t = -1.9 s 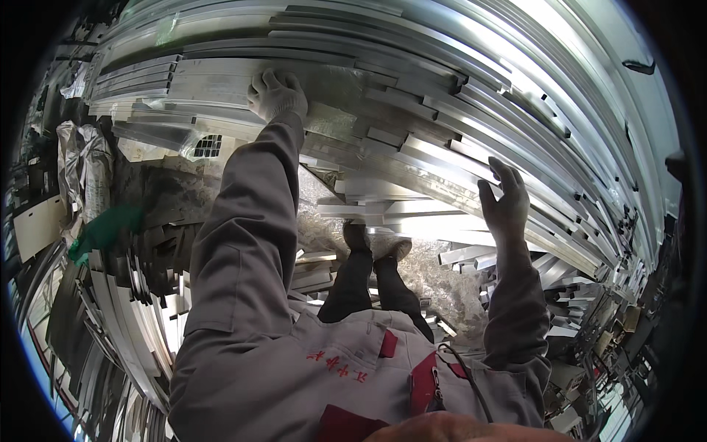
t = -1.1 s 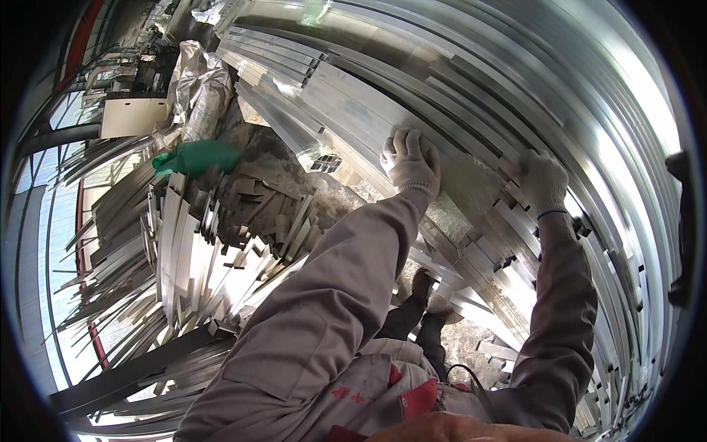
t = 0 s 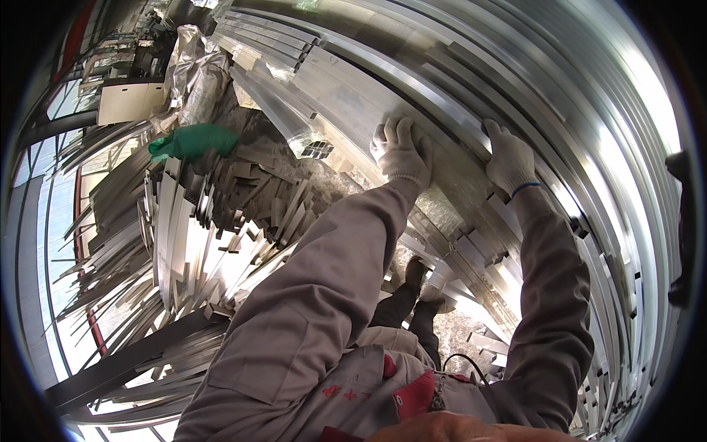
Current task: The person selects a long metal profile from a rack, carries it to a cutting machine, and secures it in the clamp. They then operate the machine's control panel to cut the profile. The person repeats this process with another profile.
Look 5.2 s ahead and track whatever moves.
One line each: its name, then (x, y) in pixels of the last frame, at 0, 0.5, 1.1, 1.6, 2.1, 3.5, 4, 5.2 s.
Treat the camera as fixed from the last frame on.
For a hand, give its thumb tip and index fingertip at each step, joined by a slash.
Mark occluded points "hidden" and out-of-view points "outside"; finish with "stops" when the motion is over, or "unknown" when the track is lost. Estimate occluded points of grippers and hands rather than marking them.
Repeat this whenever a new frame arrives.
long aluminium profile: hidden hidden hidden (467, 104) (442, 96) (438, 291) (496, 347) (436, 434)
long aluminium profile: hidden hidden hidden (461, 109) (437, 104) (431, 291) (490, 346) (440, 436)
shiny aluminium tube: (464, 127) (489, 64) (499, 78) hidden hidden hidden hidden hidden
left hand: (424, 141)/(412, 119) (425, 139)/(412, 117) (426, 135)/(413, 114) (427, 132)/(411, 111) (432, 131)/(416, 111) (419, 274)/(436, 267) (474, 399)/(491, 381) outside/(476, 436)
right hand: (498, 155)/(491, 128) (551, 125)/(541, 99) (559, 141)/(553, 127) (528, 131)/(526, 115) (522, 169)/(515, 149) (449, 432)/(457, 421) (448, 411)/(471, 409) (416, 427)/(444, 435)

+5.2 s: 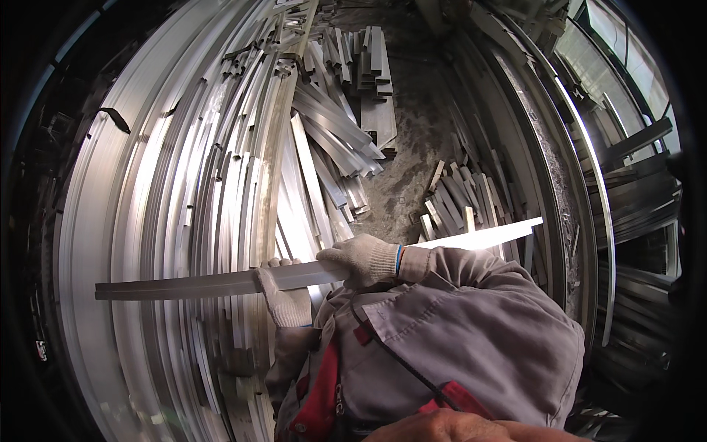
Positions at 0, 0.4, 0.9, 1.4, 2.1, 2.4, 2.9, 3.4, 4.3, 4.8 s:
long aluminium profile: (320, 275) (328, 257) (328, 263) (324, 295) (332, 114) (353, 51) (394, 79) (407, 139) (446, 116) (448, 113)
long aluminium profile: (320, 267) (328, 248) (325, 255) (316, 287) (301, 285) (261, 289) (232, 296) (232, 297) hidden hidden
left hand: (257, 271)/(269, 267) (268, 279)/(281, 270) (293, 285)/(303, 275) (308, 298)/(312, 289) (263, 342)/(271, 332) (245, 333)/(253, 324) (224, 316)/(231, 307) (235, 317)/(242, 316) (306, 291)/(308, 295) (334, 217)/(336, 223)
right hand: (351, 282)/(325, 257) (365, 263)/(341, 238) (369, 260)/(344, 242) (367, 281)/(341, 266) (422, 158)/(418, 142) (429, 150)/(433, 147) (466, 178)/(466, 170) (476, 206)/(478, 201) (467, 194)/(468, 193) (472, 183)/(477, 181)

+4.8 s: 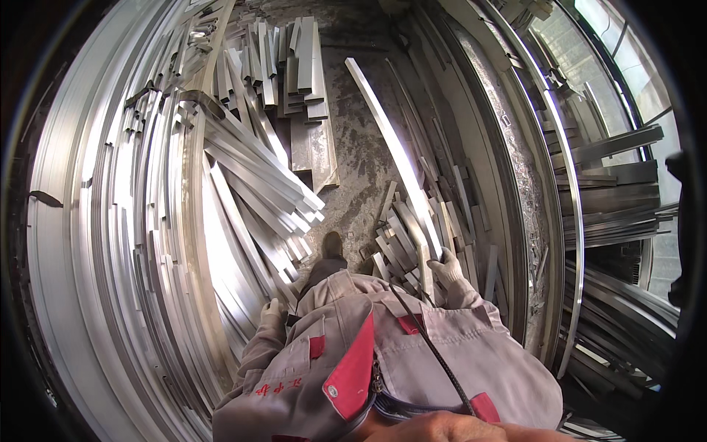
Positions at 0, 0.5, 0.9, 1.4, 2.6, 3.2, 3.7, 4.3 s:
long aluminium profile: (400, 158) (408, 103) (415, 33) outside outside outside outside outside
left hand: (277, 296)/(280, 299) (277, 217)/(277, 221) (310, 176)/(312, 183) (322, 94)/(319, 99) (313, 8)/(311, 14) (299, 2)/(297, 5) outside outside
right hand: (427, 259)/(433, 250) (440, 192)/(447, 180) (451, 102)/(455, 89) (447, 16)/(449, 6) outside outside outside outside

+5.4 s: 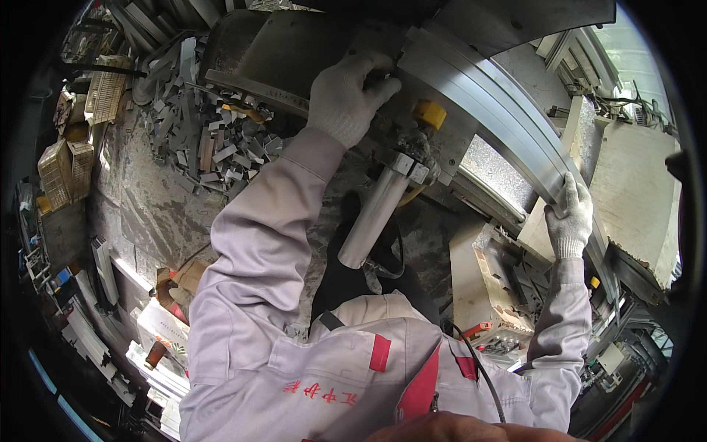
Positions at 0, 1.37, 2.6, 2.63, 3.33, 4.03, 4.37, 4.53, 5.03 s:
long aluminium profile: (492, 124) (498, 130) (499, 126) (499, 125) (513, 140) (499, 131) stops
set of aluminium profiles: (508, 110) (508, 101) (505, 97) (505, 97) (504, 97) (505, 101) stops
left hand: (396, 86)/(386, 66) (423, 90)/(412, 33) (426, 99)/(419, 42) (427, 99)/(420, 41) (425, 95)/(412, 69) (414, 94)/(401, 66) (416, 96)/(406, 68) (419, 98)/(409, 71) (442, 76)/(411, 72)
right hand: (553, 210)/(569, 173) (547, 208)/(570, 150) (538, 203)/(568, 148) stops

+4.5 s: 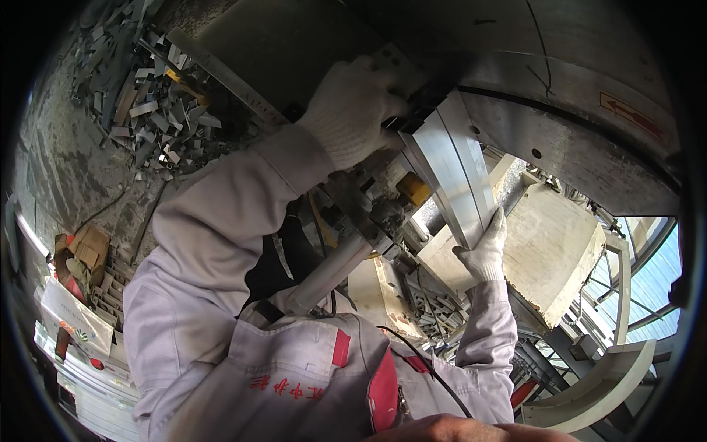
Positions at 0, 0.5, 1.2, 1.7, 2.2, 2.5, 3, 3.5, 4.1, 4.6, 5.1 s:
long aluminium profile: (450, 186) (451, 189) (451, 189) (451, 189) (448, 185) (450, 185) (451, 189) (448, 192) (453, 203) (456, 210) (455, 193)
set of aluminium profiles: (474, 175) (473, 178) (473, 178) (471, 176) (470, 172) (471, 172) (473, 174) (472, 172) (470, 202) (473, 209) (471, 175)
left hand: (395, 143)/(398, 111) (431, 136)/(399, 111) (432, 134)/(412, 100) (422, 151)/(409, 108) (407, 148)/(400, 98) (426, 150)/(413, 92) (431, 137)/(412, 108) (419, 123)/(416, 88) (401, 107)/(407, 101) stops
right hand: (455, 249)/(502, 209) (454, 248)/(501, 208) (454, 247)/(502, 206) (455, 246)/(501, 205) (454, 244)/(500, 204) (454, 244)/(502, 203) (459, 247)/(503, 204) (468, 215)/(477, 198) (457, 157)/(460, 127) (438, 128)/(428, 105) (444, 188)/(458, 153)

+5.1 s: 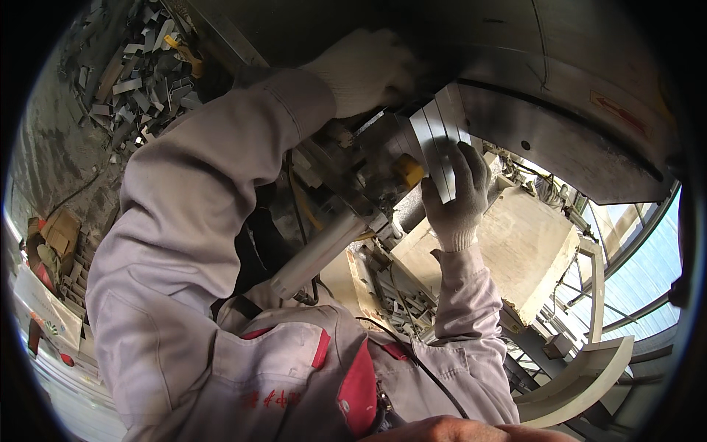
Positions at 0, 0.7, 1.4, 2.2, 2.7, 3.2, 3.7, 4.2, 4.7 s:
left hand: (396, 94)/(402, 91) (389, 123)/(404, 94) (383, 118)/(397, 83) (392, 125)/(416, 77) (394, 123)/(418, 69) (393, 123)/(419, 71) (397, 132)/(429, 75) (397, 135)/(431, 79) (387, 128)/(419, 79)
right hand: (430, 178)/(447, 143) (414, 179)/(455, 145) (420, 200)/(452, 150) (419, 198)/(461, 147) (424, 200)/(465, 148) stops

